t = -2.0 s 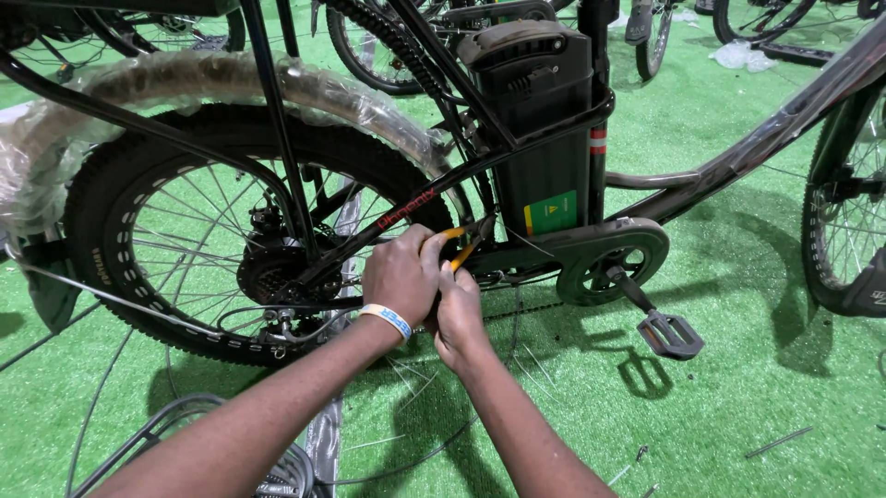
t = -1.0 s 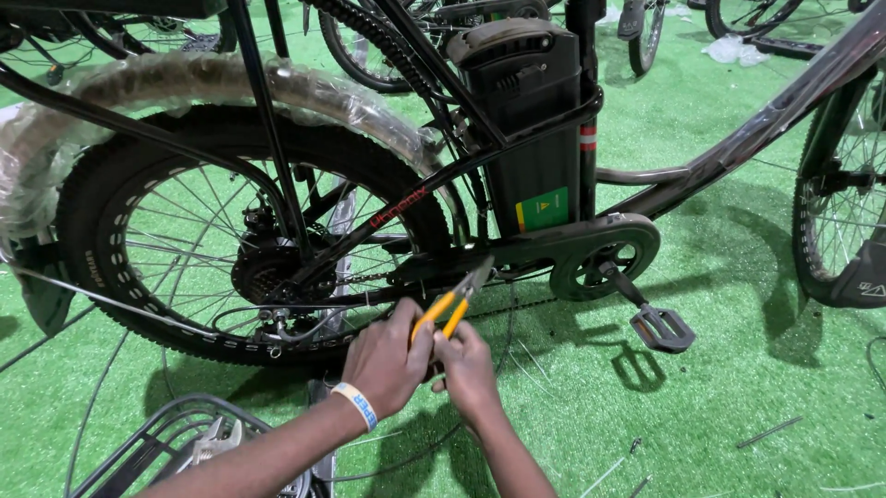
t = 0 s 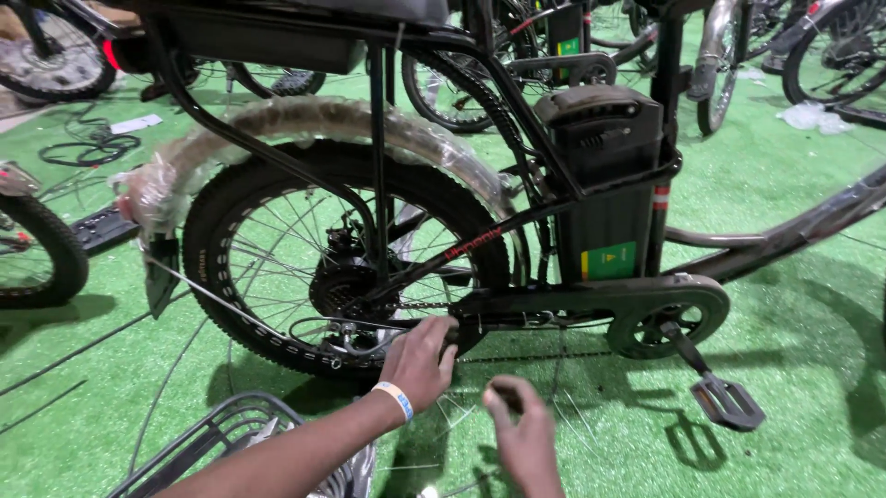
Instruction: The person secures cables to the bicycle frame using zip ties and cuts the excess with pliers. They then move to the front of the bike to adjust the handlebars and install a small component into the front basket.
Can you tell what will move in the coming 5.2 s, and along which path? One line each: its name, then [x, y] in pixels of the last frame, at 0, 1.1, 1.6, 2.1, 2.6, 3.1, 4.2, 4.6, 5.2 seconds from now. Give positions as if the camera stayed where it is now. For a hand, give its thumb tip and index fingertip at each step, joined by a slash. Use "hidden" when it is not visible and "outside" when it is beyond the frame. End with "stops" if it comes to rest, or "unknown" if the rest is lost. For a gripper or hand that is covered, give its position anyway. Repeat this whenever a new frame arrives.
black electric bicycle with front basket: [648, 256] [648, 256] [648, 256] [648, 256] [648, 256] [648, 256] [648, 256] [666, 243] [730, 265]
left hand: [447, 348]/[450, 326] [496, 218]/[492, 215] [619, 219]/[636, 215] outside outside outside outside outside outside
right hand: [485, 400]/[492, 382] [481, 179]/[501, 208] [655, 208]/[616, 238] outside outside outside outside outside outside

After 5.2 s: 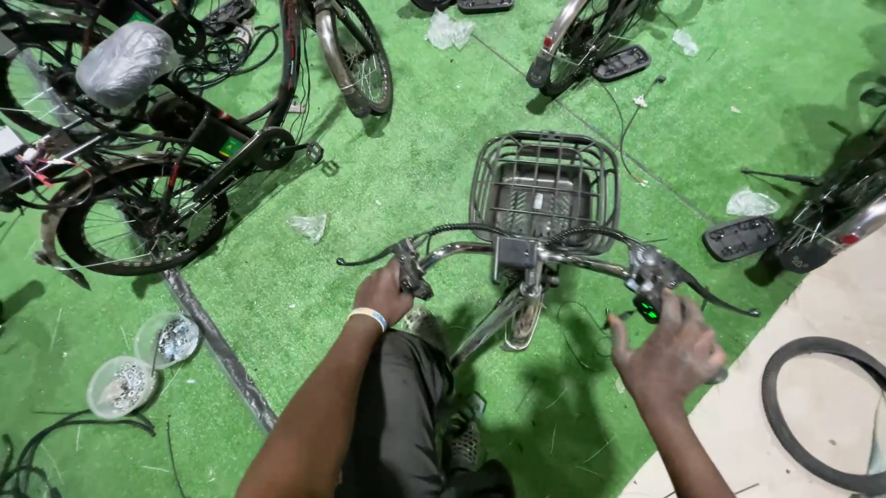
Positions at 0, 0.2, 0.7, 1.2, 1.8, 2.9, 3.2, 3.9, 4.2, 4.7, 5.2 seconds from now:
black electric bicycle with front basket: [464, 353] [451, 361] [477, 337] [460, 341] [477, 331] [462, 337] [460, 339] [463, 344] [460, 340] [452, 328] [457, 334]
left hand: [407, 290]/[403, 278] [412, 296]/[410, 262] [401, 252]/[402, 232] [393, 239]/[396, 226] [468, 226]/[432, 225] [427, 204]/[398, 210] [432, 206]/[402, 215] [432, 211]/[403, 222] [437, 199]/[407, 208] [441, 202]/[401, 219] [395, 209]/[352, 237]
right hand: [621, 318]/[672, 290] [626, 343]/[692, 335] [609, 352]/[654, 380] [603, 341]/[657, 362] [639, 313]/[661, 358] [612, 325]/[626, 375] [605, 319]/[624, 369] [601, 316]/[625, 371] [612, 301]/[646, 365] [585, 339]/[607, 381] [555, 353]/[567, 352]

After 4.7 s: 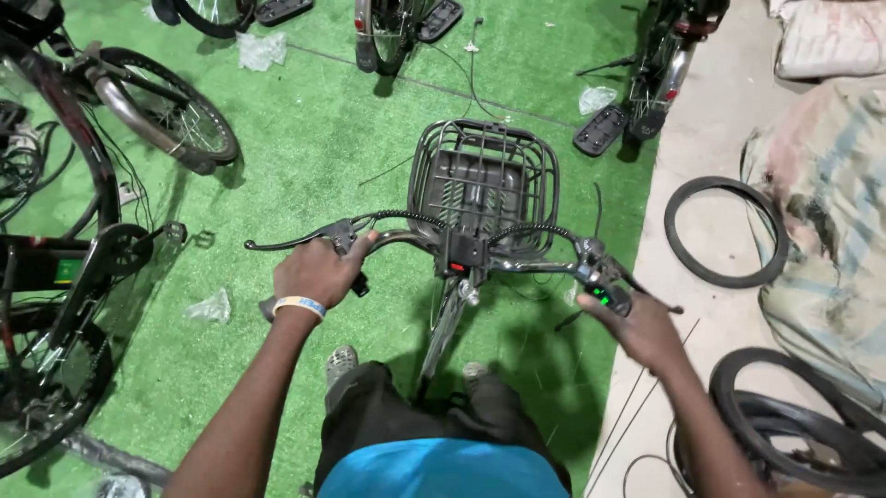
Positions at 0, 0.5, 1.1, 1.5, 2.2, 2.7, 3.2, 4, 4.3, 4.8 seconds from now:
black electric bicycle with front basket: [436, 353] [439, 354] [424, 444] [432, 464] outside outside outside stops
left hand: [374, 238]/[338, 274] [325, 266]/[291, 317] [304, 293]/[277, 320] [305, 321]/[271, 325] [405, 467]/[360, 450] outside outside outside outside outside
right hand: [574, 303]/[609, 332] [557, 332]/[564, 325] [540, 329]/[570, 347] [543, 316]/[568, 330] [554, 375]/[553, 375] [574, 385]/[574, 396] [555, 479]/[546, 484] outside outside outside

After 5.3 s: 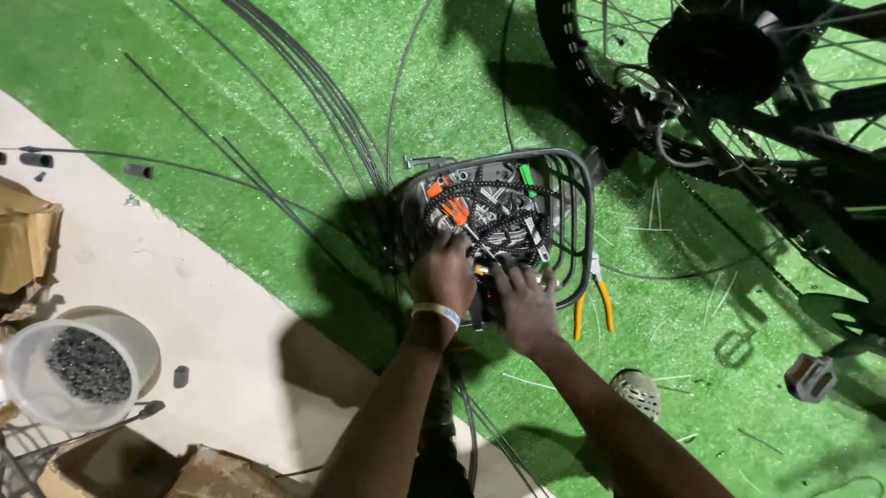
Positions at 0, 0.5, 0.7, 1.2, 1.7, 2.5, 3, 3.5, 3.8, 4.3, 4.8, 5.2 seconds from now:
black wire basket of tools: [496, 235] [486, 221] [491, 224] [494, 220] [475, 217] [475, 217] [475, 217] [475, 217] [468, 234] [447, 234] [444, 222] [446, 223]
large adjustable wrench with black and yellow handle: [485, 270] [477, 261] [475, 258] [469, 251] stops
small silver ring spanner: hidden hidden hidden hidden [470, 246] [496, 319] [487, 306] [509, 294] [511, 290] [480, 286] hidden hidden
left hand: [466, 264]/[467, 248] [468, 279]/[463, 247] [469, 272]/[463, 246] [475, 270]/[472, 248] [482, 242]/[470, 232] [450, 280]/[451, 262] [471, 205]/[481, 193] [464, 220]/[463, 219] [470, 236]/[469, 218] [439, 288]/[432, 270] [464, 312]/[463, 297] [463, 308]/[459, 292]
right hand: [499, 323]/[497, 265] [483, 259]/[480, 216] [476, 249]/[482, 199] [486, 235]/[485, 217] [534, 231]/[517, 236] [474, 316]/[471, 304] [469, 305]/[464, 292] [492, 287]/[483, 284] [519, 279]/[503, 284] [470, 296]/[465, 287] [489, 244]/[503, 218] [479, 250]/[505, 228]

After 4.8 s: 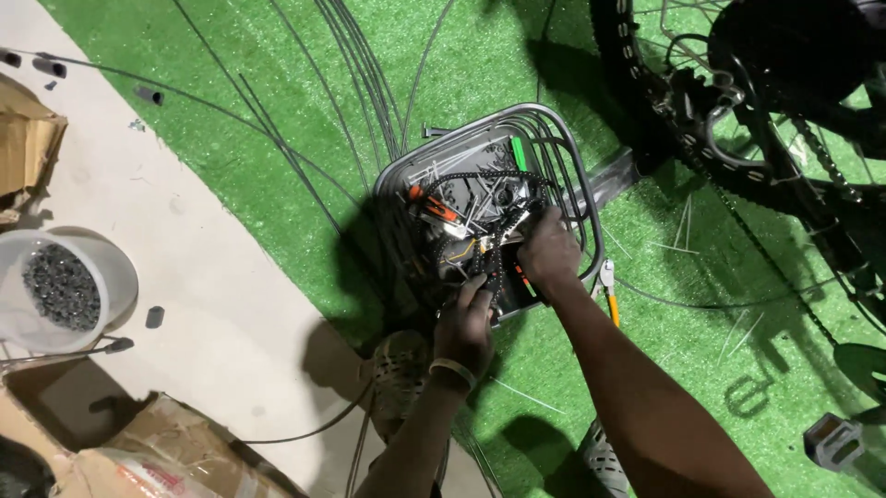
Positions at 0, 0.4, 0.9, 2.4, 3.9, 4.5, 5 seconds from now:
black wire basket of tools: [489, 216] [490, 218] [485, 209] [471, 212] [481, 235] stops
small silver adjustable wrench: hidden hidden [540, 251] [575, 322] [599, 384] [544, 357] [549, 353]
left hand: [487, 314]/[489, 298] [486, 310]/[485, 292] [492, 323]/[484, 294] [498, 275]/[463, 261] [496, 325]/[498, 295] [449, 290]/[440, 278] [468, 280]/[463, 264]
right hand: [528, 250]/[549, 226] [518, 253]/[550, 237] [528, 267]/[540, 262] [613, 334]/[592, 319] [591, 419]/[586, 426] [547, 407]/[543, 375] [554, 399]/[546, 374]

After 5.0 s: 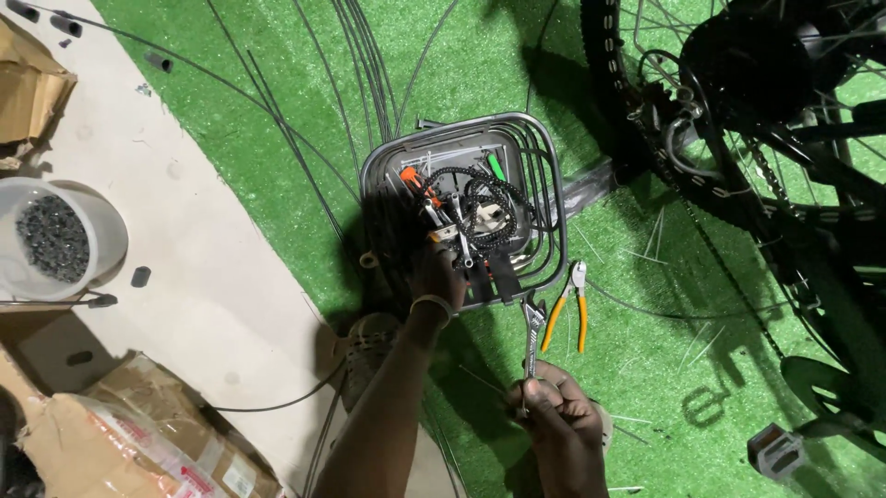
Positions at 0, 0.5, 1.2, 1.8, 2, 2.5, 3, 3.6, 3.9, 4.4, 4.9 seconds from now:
small silver adjustable wrench: [532, 346] [547, 347] outside hidden hidden hidden hidden hidden hidden outside outside
left hand: [457, 274]/[453, 257] [460, 254]/[446, 235] outside unknown
right hand: [533, 390]/[527, 367] [533, 395]/[533, 373] outside unknown

